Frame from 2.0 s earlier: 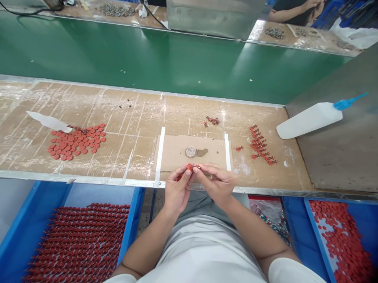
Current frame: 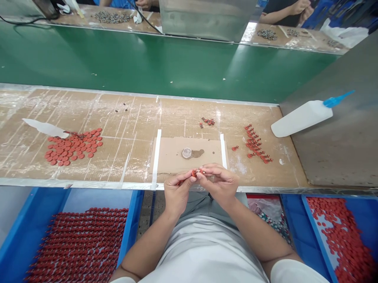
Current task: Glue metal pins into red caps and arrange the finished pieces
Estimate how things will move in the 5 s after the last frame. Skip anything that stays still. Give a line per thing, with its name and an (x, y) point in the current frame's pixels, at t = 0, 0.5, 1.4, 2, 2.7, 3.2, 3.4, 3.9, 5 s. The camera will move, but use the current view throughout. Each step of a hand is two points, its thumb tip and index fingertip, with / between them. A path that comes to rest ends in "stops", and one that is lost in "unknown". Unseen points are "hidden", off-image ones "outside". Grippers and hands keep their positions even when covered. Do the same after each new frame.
red round cap: (194, 173) (202, 174) (211, 175) (210, 172) (210, 173) (237, 158) stops
metal pin with red tip: (199, 171) (208, 173) (217, 174) (216, 171) (218, 171) (242, 157) stops
left hand: (195, 179)/(189, 173) (202, 180)/(198, 173) (211, 182)/(207, 177) (210, 179)/(206, 174) (210, 177)/(206, 170) (205, 175)/(204, 170) (205, 175)/(203, 170) (204, 174)/(202, 169) (206, 175)/(215, 172)
right hand: (199, 176)/(202, 171) (207, 178)/(211, 175) (215, 180)/(222, 176) (215, 176)/(219, 171) (218, 175)/(222, 171) (241, 160)/(244, 155) (242, 158)/(245, 153) (240, 158)/(244, 152) (214, 188)/(218, 176)

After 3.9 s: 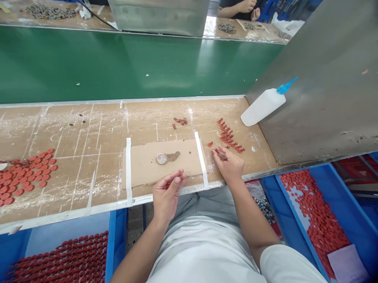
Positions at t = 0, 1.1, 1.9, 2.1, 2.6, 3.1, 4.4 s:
red round cap: hidden (188, 184) (179, 184) (169, 181) (160, 184) (155, 183) (152, 180)
metal pin with red tip: hidden hidden hidden hidden hidden (169, 132) (158, 156)
left hand: (179, 179)/(177, 173) (181, 179)/(190, 174) (177, 186)/(180, 178) (167, 184)/(169, 176) (157, 187)/(157, 179) (152, 187)/(153, 178) (150, 185)/(150, 176)
right hand: (215, 153)/(218, 147) (190, 190)/(190, 179) (184, 184)/(185, 176) (186, 166)/(186, 161) (174, 126)/(174, 124) (165, 132)/(169, 129) (160, 159)/(159, 157)

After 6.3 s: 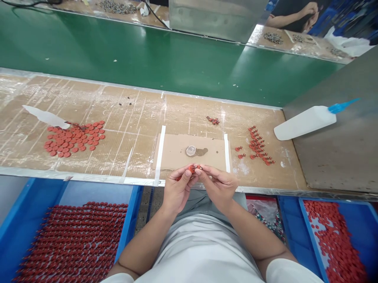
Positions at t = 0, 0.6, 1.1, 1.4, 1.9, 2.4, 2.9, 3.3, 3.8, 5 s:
red round cap: (191, 169) (193, 169) (200, 169) (202, 168) (205, 167) (206, 164) (241, 136) (237, 135) (236, 135) (234, 134)
metal pin with red tip: (198, 167) (199, 168) (206, 168) (207, 167) (211, 167) (212, 162) (246, 135) (242, 133) (241, 133) (237, 132)
left hand: (189, 171)/(191, 166) (191, 174)/(191, 168) (198, 173)/(197, 167) (199, 174)/(197, 169) (203, 175)/(201, 169) (205, 169)/(203, 163) (197, 169)/(198, 166) (194, 169)/(198, 167) (184, 167)/(196, 166) (179, 162)/(190, 160)
right hand: (199, 174)/(201, 166) (198, 174)/(199, 168) (204, 175)/(208, 168) (205, 175)/(208, 169) (207, 172)/(211, 168) (209, 167)/(212, 161) (243, 137)/(245, 135) (236, 135)/(237, 134) (235, 136)/(237, 134) (200, 140)/(198, 138)

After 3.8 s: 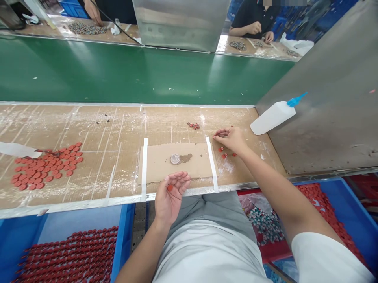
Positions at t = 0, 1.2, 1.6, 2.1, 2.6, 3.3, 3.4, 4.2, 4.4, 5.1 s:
red round cap: (170, 187) (166, 184) (171, 185) (178, 187) (179, 187) (181, 178) (180, 178) (175, 179) (166, 178) (157, 178)
metal pin with red tip: hidden (178, 147) (175, 181) hidden hidden (187, 178) (187, 179) (182, 183) (187, 159) (175, 155)
left hand: (168, 177)/(179, 174) (161, 173)/(172, 169) (167, 175)/(180, 170) unknown
right hand: (215, 138)/(217, 135) (177, 149)/(176, 147) (178, 186)/(176, 182) (183, 186)/(183, 183) (182, 188)/(184, 185) (196, 184)/(188, 178) (196, 185)/(188, 178) (184, 187)/(183, 182) (187, 162)/(188, 156) (177, 158)/(174, 154)

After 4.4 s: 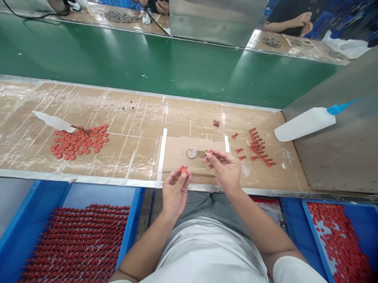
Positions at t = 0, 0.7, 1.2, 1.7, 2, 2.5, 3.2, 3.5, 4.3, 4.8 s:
red round cap: (184, 170) (176, 168) (177, 168) (184, 168) (187, 169) (186, 169) (187, 170) (189, 171) (194, 172) (202, 171)
metal pin with red tip: (209, 154) (195, 149) (195, 149) (196, 163) (195, 167) (194, 167) (193, 167) (195, 169) (201, 168) (209, 169)
left hand: (185, 174)/(181, 167) (176, 172)/(173, 166) (176, 172)/(174, 166) (183, 171)/(181, 165) (187, 173)/(184, 167) (187, 173)/(183, 168) (188, 176)/(183, 169) (190, 177)/(185, 171) (196, 177)/(191, 173) (202, 178)/(202, 174)
right hand: (208, 157)/(209, 151) (196, 152)/(194, 147) (196, 151)/(196, 146) (199, 166)/(199, 160) (195, 173)/(198, 166) (194, 174)/(196, 167) (193, 175)/(196, 168) (195, 176)/(197, 169) (200, 176)/(203, 168) (208, 173)/(211, 169)

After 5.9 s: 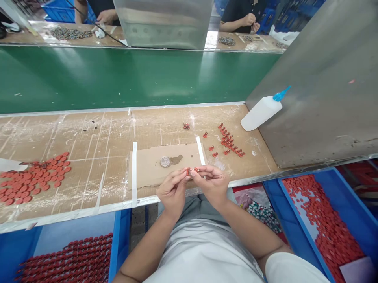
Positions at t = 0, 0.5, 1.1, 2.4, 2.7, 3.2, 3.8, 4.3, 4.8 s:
red round cap: (188, 171) (206, 167) (220, 156) stops
metal pin with red tip: (194, 170) (211, 165) (223, 155) stops
bunch of red caps with pins: (229, 141) (229, 141) (229, 141) (231, 144) (230, 141) (227, 137) (223, 133) stops
left hand: (188, 178)/(187, 174) (196, 180)/(191, 173) (188, 178)/(186, 175) (187, 178)/(185, 175) stops
right hand: (192, 174)/(195, 170) (210, 167)/(213, 163) (223, 158)/(224, 155) (235, 156)/(247, 145) (229, 150)/(237, 140) (222, 142)/(231, 132) (218, 136)/(225, 130) (222, 135)/(224, 135) (223, 136)/(226, 136)

